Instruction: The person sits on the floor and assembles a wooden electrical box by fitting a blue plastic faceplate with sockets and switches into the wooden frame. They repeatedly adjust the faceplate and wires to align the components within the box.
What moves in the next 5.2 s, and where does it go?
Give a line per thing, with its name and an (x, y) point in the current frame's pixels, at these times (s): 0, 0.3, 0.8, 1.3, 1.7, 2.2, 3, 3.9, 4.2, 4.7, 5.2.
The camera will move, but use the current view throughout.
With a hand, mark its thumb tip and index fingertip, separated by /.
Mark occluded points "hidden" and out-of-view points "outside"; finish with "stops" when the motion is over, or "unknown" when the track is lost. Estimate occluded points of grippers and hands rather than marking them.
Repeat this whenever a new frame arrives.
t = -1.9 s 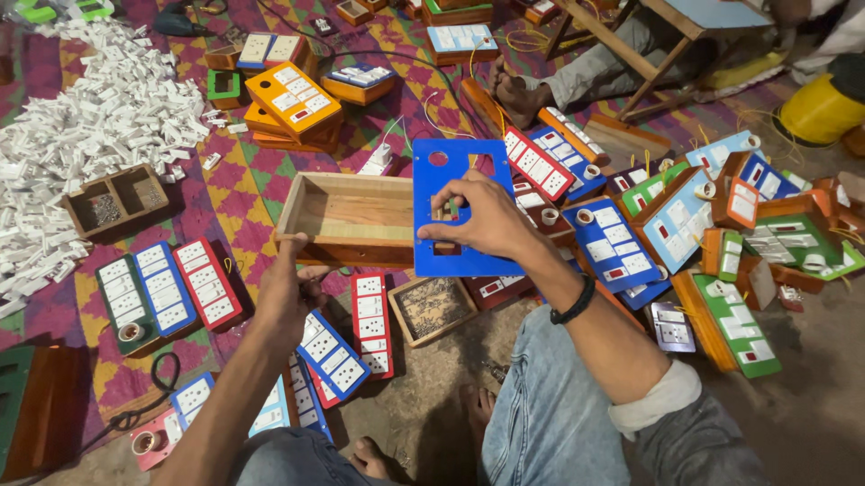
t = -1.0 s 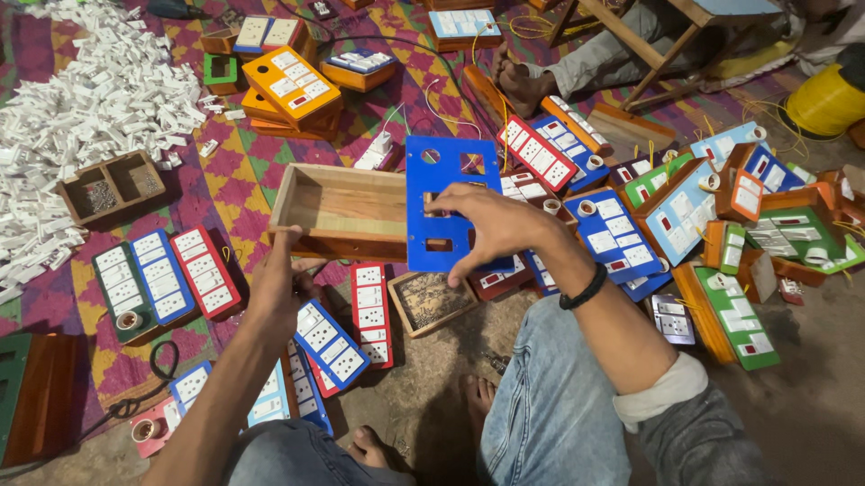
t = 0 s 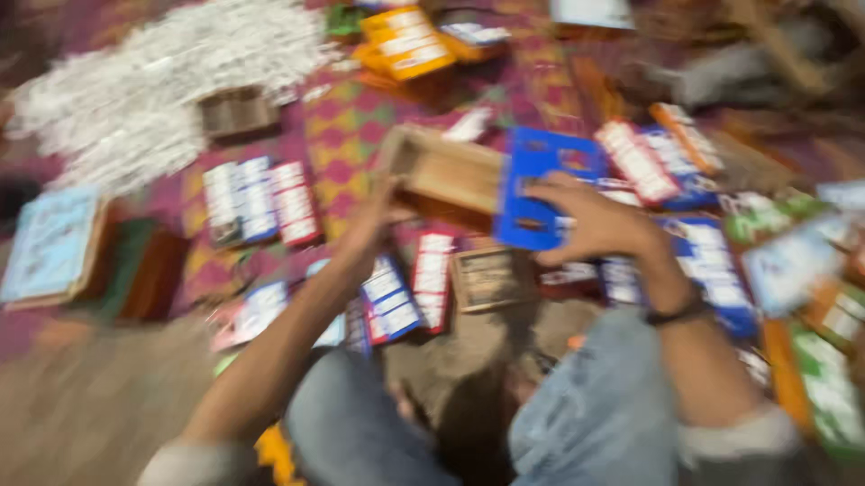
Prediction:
open wooden box frame: (449, 178) (454, 171) (447, 167) (445, 165) (442, 165) (445, 164) (440, 154) (438, 159) (441, 140) (420, 129) (406, 115)
blue faceplate with cutouts: (549, 189) (550, 179) (561, 191) (548, 193) (549, 196) (553, 193) (565, 165) (570, 162) (587, 138) (585, 120) (566, 124)
left hand: (395, 175)/(406, 179) (406, 167)/(415, 191) (399, 169)/(412, 190) (395, 166)/(407, 171) (396, 171)/(399, 189) (397, 177)/(397, 195) (400, 180)/(397, 191) (369, 159)/(405, 188) (389, 181)/(401, 186) (373, 169)/(401, 155) (373, 177)/(387, 148)
right hand: (544, 263)/(525, 194) (556, 247)/(531, 184) (536, 248)/(543, 189) (531, 249)/(534, 202) (516, 244)/(532, 193) (517, 242)/(536, 189) (518, 214)/(543, 164) (525, 213)/(548, 160) (531, 207)/(557, 143) (530, 203)/(558, 123) (602, 129)/(674, 87)

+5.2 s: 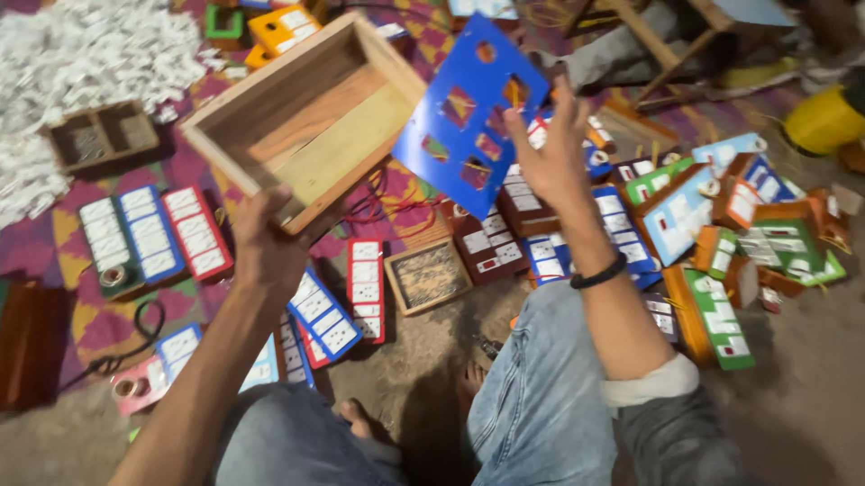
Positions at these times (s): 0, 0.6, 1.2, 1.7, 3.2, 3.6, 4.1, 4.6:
open wooden box frame: (308, 121) (314, 123) (322, 133) (332, 151) (318, 112) (324, 107) (331, 117) (328, 110)
blue faceplate with cutouts: (472, 116) (487, 119) (495, 122) (492, 129) (495, 100) (504, 101) (508, 108) (512, 112)
left hand: (282, 191)/(294, 159) (289, 202)/(294, 162) (288, 206)/(294, 174) (307, 220)/(307, 207) (314, 183)/(307, 181) (321, 180)/(318, 180) (327, 182)/(314, 183) (328, 183)/(286, 173)
right hand: (505, 118)/(561, 73) (526, 112)/(535, 97) (534, 107)/(555, 80) (530, 107)/(552, 83) (481, 127)/(475, 93) (468, 152)/(465, 73) (476, 162)/(470, 100) (483, 170)/(478, 105)

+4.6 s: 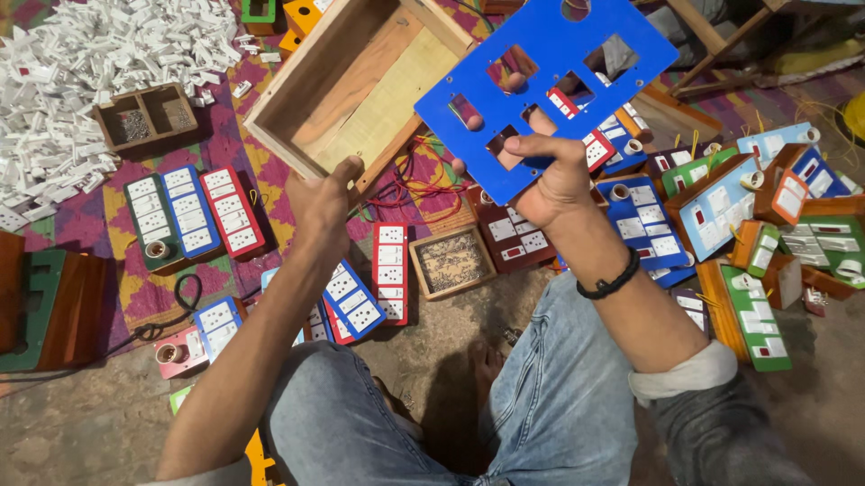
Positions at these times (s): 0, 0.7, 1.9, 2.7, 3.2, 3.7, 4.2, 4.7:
open wooden box frame: (359, 88) (354, 89) (395, 149) (400, 251) (397, 242) (395, 232) (413, 237) (407, 251)
blue faceplate with cutouts: (545, 86) (550, 86) (534, 98) (439, 139) (426, 131) (389, 112) (428, 122) (409, 115)
left hand: (358, 161)/(318, 150) (353, 159)/(324, 145) (372, 200)/(340, 176) (407, 208)/(409, 197) (398, 210)/(393, 197) (387, 197)/(383, 187) (383, 195)/(364, 147) (377, 203)/(368, 171)
right hand: (512, 145)/(510, 79) (524, 147)/(514, 80) (537, 123)/(501, 99) (463, 184)/(424, 176) (459, 200)/(425, 180) (435, 186)/(424, 169) (461, 157)/(454, 144) (477, 146)/(460, 144)

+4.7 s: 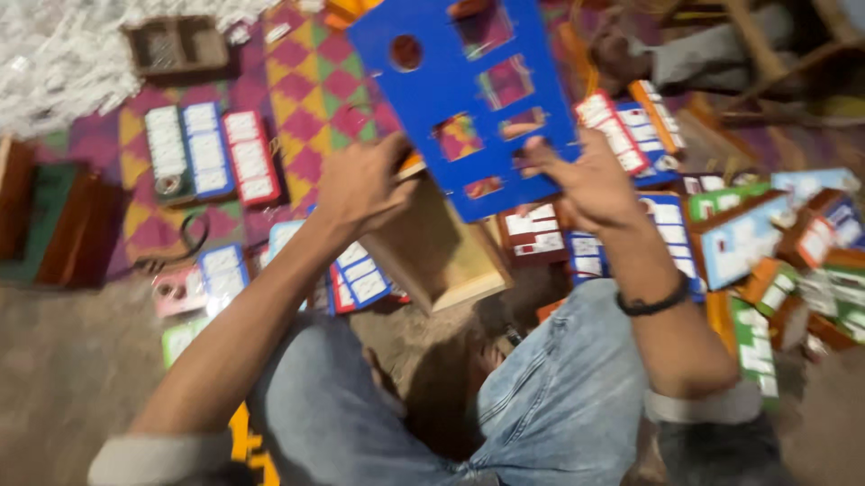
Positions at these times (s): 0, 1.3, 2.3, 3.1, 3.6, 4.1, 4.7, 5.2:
open wooden box frame: (432, 236) (465, 253) (447, 220) (445, 232) (444, 238) (444, 236) (450, 220) (450, 222)
blue faceplate with cutouts: (466, 94) (495, 106) (516, 88) (510, 99) (529, 129) (534, 119) (559, 111) (556, 111)
left hand: (411, 182)/(408, 146) (457, 193)/(435, 156) (459, 188)/(427, 131) (465, 207)/(436, 158) (464, 208)/(438, 162) (462, 200)/(435, 162) (466, 189)/(440, 145) (465, 185)/(442, 141)
right hand: (532, 141)/(512, 135) (491, 242)/(483, 136) (469, 220)/(487, 143) (478, 223)/(493, 166) (473, 218)/(496, 180) (476, 214)/(501, 180) (480, 200)/(507, 167) (481, 199)/(507, 163)

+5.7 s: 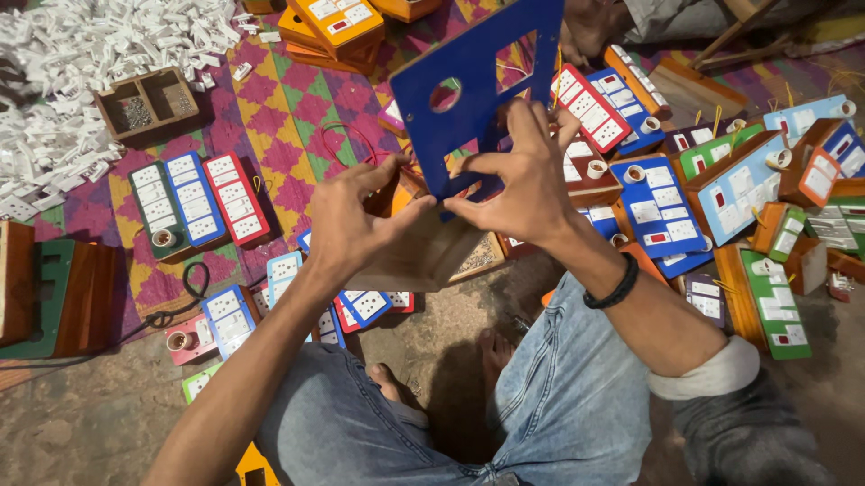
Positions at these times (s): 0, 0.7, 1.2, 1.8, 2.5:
open wooden box frame: (416, 232) (427, 200) (430, 217) (427, 238) (422, 208)
blue faceplate with cutouts: (481, 101) (526, 74) (526, 80) (475, 95) (522, 86)
left hand: (426, 201)/(395, 156) (422, 170)/(389, 122) (422, 178)/(393, 127) (435, 193)/(410, 152) (418, 173)/(385, 126)
right hand: (449, 206)/(461, 169) (444, 168)/(481, 136) (447, 188)/(475, 145) (459, 206)/(466, 172) (445, 182)/(472, 148)

